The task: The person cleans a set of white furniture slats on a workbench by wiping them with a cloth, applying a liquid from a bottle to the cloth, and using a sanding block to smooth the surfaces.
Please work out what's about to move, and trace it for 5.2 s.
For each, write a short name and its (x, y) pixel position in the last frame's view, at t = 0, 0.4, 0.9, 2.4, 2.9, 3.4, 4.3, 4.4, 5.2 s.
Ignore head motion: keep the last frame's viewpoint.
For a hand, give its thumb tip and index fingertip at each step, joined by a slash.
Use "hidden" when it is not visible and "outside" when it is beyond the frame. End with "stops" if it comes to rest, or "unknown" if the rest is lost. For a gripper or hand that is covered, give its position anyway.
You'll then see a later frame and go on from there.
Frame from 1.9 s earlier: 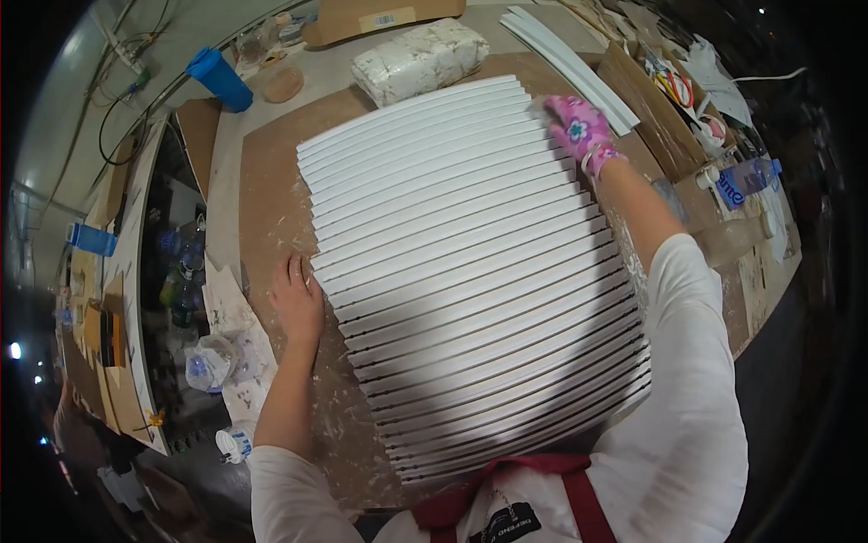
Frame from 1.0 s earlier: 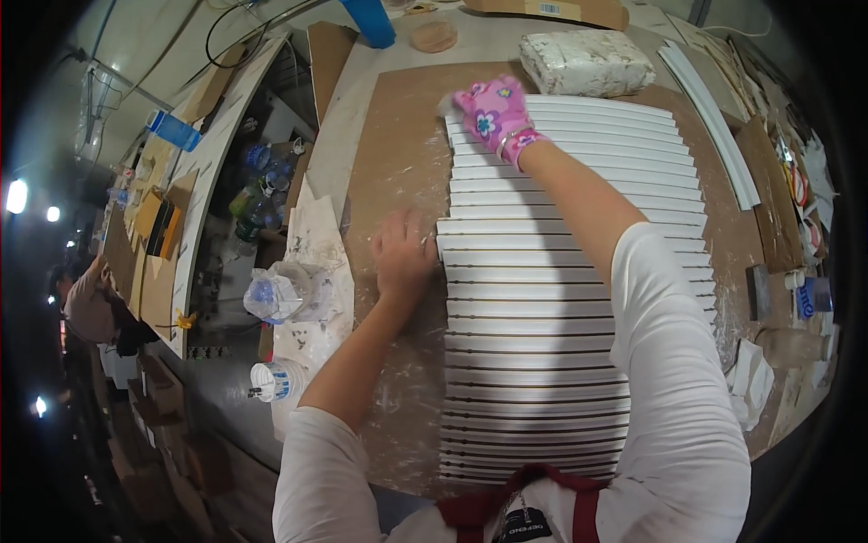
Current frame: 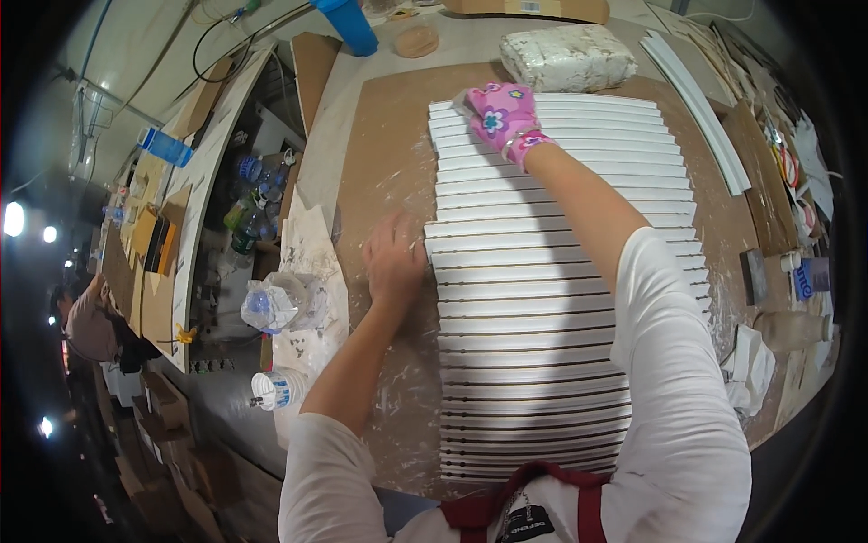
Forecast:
light grey sanding block: (464, 103) (494, 102) (649, 97) (674, 119) (665, 117) (685, 123) (607, 122) (662, 119) (591, 181)
left hand: (416, 244)/(406, 218) (406, 247)/(402, 216) (407, 247)/(399, 218) (406, 246)/(400, 215) (402, 249)/(396, 215) (407, 248)/(400, 215) (406, 150)/(421, 157) (400, 162)/(406, 163) (383, 427)/(383, 423)
right hand: (473, 117)/(475, 102) (516, 114)/(505, 103) (647, 111)/(650, 100) (683, 130)/(684, 118) (667, 120)/(666, 112) (688, 133)/(691, 124) (617, 133)/(623, 121) (662, 133)/(667, 126) (600, 200)/(600, 182)

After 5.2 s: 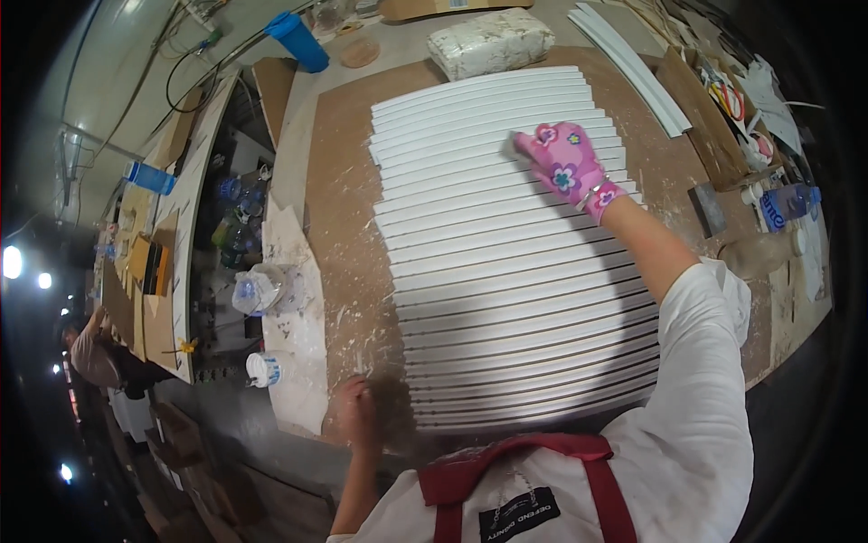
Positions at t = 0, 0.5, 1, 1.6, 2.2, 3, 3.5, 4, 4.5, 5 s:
light grey sanding block: (519, 144) (396, 173) (472, 148) (609, 135) (635, 161) (390, 233) (463, 208) (461, 189) (532, 161) (618, 156)
left hand: (366, 391)/(366, 388) (388, 403)/(381, 391) (387, 402)/(379, 388) (383, 398)/(377, 384) (388, 397)/(377, 382) (406, 407)/(399, 386) (375, 384)/(365, 361) (403, 224)/(391, 204) stops
right hand: (531, 159)/(528, 143) (416, 179)/(408, 176) (492, 160)/(481, 154) (620, 151)/(617, 135) (643, 173)/(644, 146) (415, 248)/(414, 225) (476, 228)/(474, 208) (472, 203)/(467, 186) (541, 166)/(541, 161) (624, 163)/(628, 149)

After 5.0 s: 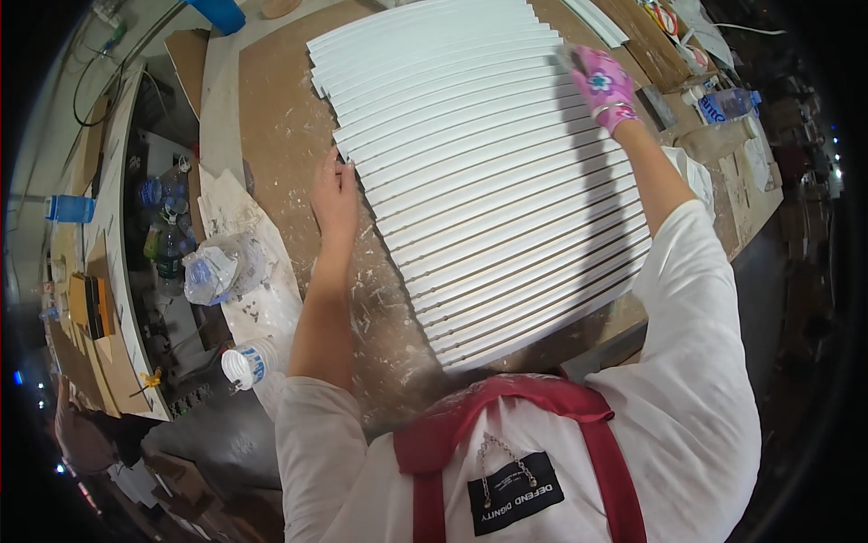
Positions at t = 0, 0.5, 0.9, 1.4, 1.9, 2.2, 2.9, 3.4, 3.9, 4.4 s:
light grey sanding block: (566, 58) (442, 114) (636, 86) (622, 86) (616, 75) (299, 245) (283, 308) stops
white cloth: (694, 176) (694, 176) (694, 176) (694, 176) (694, 176) (694, 176) (673, 178) (573, 252) (646, 212) (599, 260)
left hand: (349, 166)/(336, 150) (344, 163)/(328, 144) (333, 189)/(342, 180) (356, 170)/(389, 158) (360, 188)/(368, 174) (352, 294)/(351, 275) (428, 377)/(401, 354) (504, 333)/(474, 297) (514, 334)/(486, 289) (504, 328)/(490, 286)
right hand: (572, 65)/(572, 53) (453, 128)/(452, 112) (633, 84)/(630, 83) (630, 88)/(625, 86) (626, 75)/(623, 71) (338, 235)/(317, 208) (679, 179)/(686, 159) (576, 249)/(560, 229) (648, 225)/(637, 206) (621, 271)/(612, 255)

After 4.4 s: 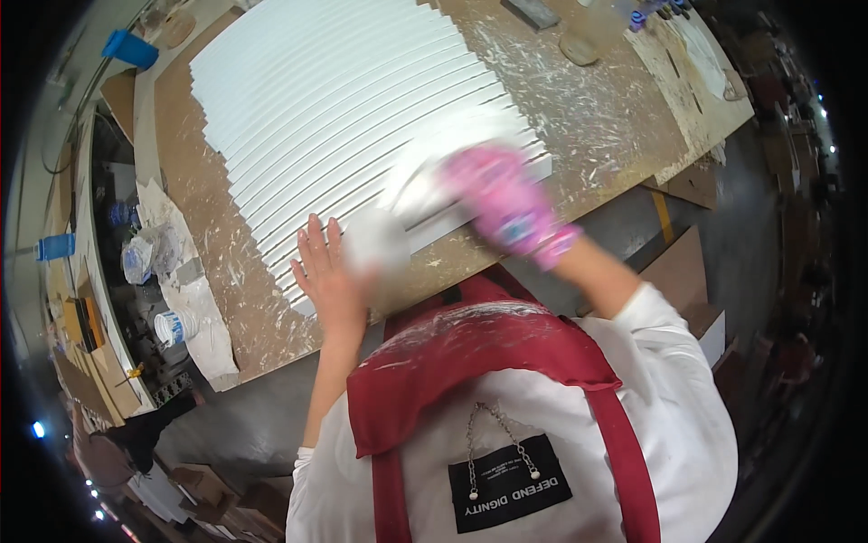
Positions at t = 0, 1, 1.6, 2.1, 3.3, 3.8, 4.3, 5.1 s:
white cloth: (427, 170) (546, 214) (342, 219) (406, 209) (292, 291) (308, 272) (365, 240) (234, 258)
left hand: (372, 265)/(331, 220) (424, 207)/(411, 165) (358, 259)/(366, 211) (468, 228)/(468, 182) (350, 274)/(343, 242) (372, 253)/(367, 237) (398, 246)/(403, 208) (263, 271)/(264, 261)
right hand: (491, 184)/(470, 167) (467, 201)/(451, 148) (502, 207)/(491, 132) (500, 203)/(490, 128) (493, 206)/(467, 141) unknown

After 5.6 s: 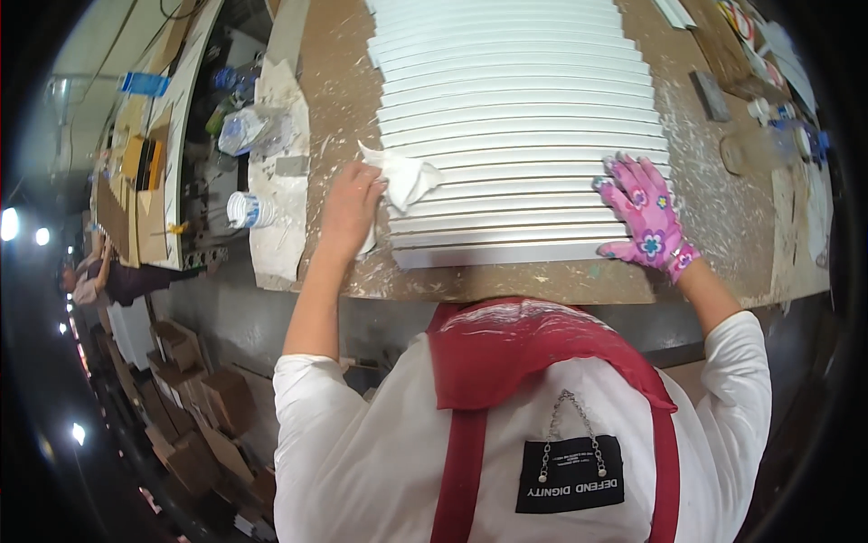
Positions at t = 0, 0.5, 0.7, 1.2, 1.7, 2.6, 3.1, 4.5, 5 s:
white cloth: (396, 179) (526, 163) (385, 162) (454, 132) (572, 111) (386, 82) (557, 63) (341, 45) outside
left hand: (380, 186)/(380, 176) (523, 188)/(532, 154) (377, 182)/(376, 172) (446, 153)/(446, 117) (551, 132)/(564, 94) (372, 102)/(371, 95) (534, 78)/(564, 55) (337, 54)/(344, 49) outside
right hand: (603, 249)/(605, 186) (606, 249)/(612, 185) (603, 248)/(606, 183) (615, 153)/(613, 110) (613, 153)/(616, 110) (601, 125)/(614, 75) (607, 120)/(620, 77) (655, 37)/(666, 35) (576, 15)/outside

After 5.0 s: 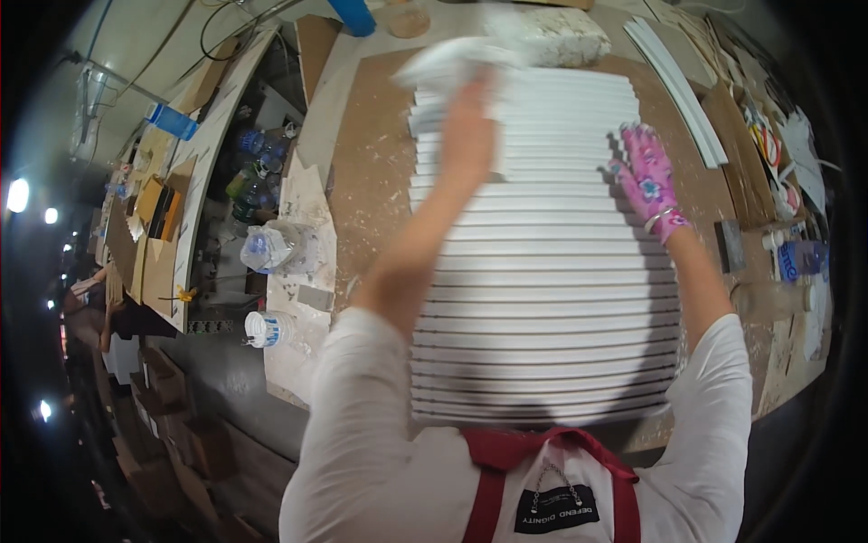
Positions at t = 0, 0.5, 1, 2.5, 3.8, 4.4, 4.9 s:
white cloth: (461, 68) (388, 115) (501, 138) (557, 264) (599, 123) (587, 76) (601, 73)
left hand: (482, 117)/(486, 73) (379, 141)/(383, 147) (460, 201)/(453, 163) (517, 271)/(521, 222) (476, 96)/(461, 77) (474, 95)/(458, 75) (479, 93)/(464, 72)
right hand: (618, 164)/(630, 132) (597, 169)/(609, 140) (498, 209)/(496, 185) (587, 296)/(573, 274) (618, 134)/(622, 131) (607, 80)/(604, 84) (632, 95)/(623, 85)

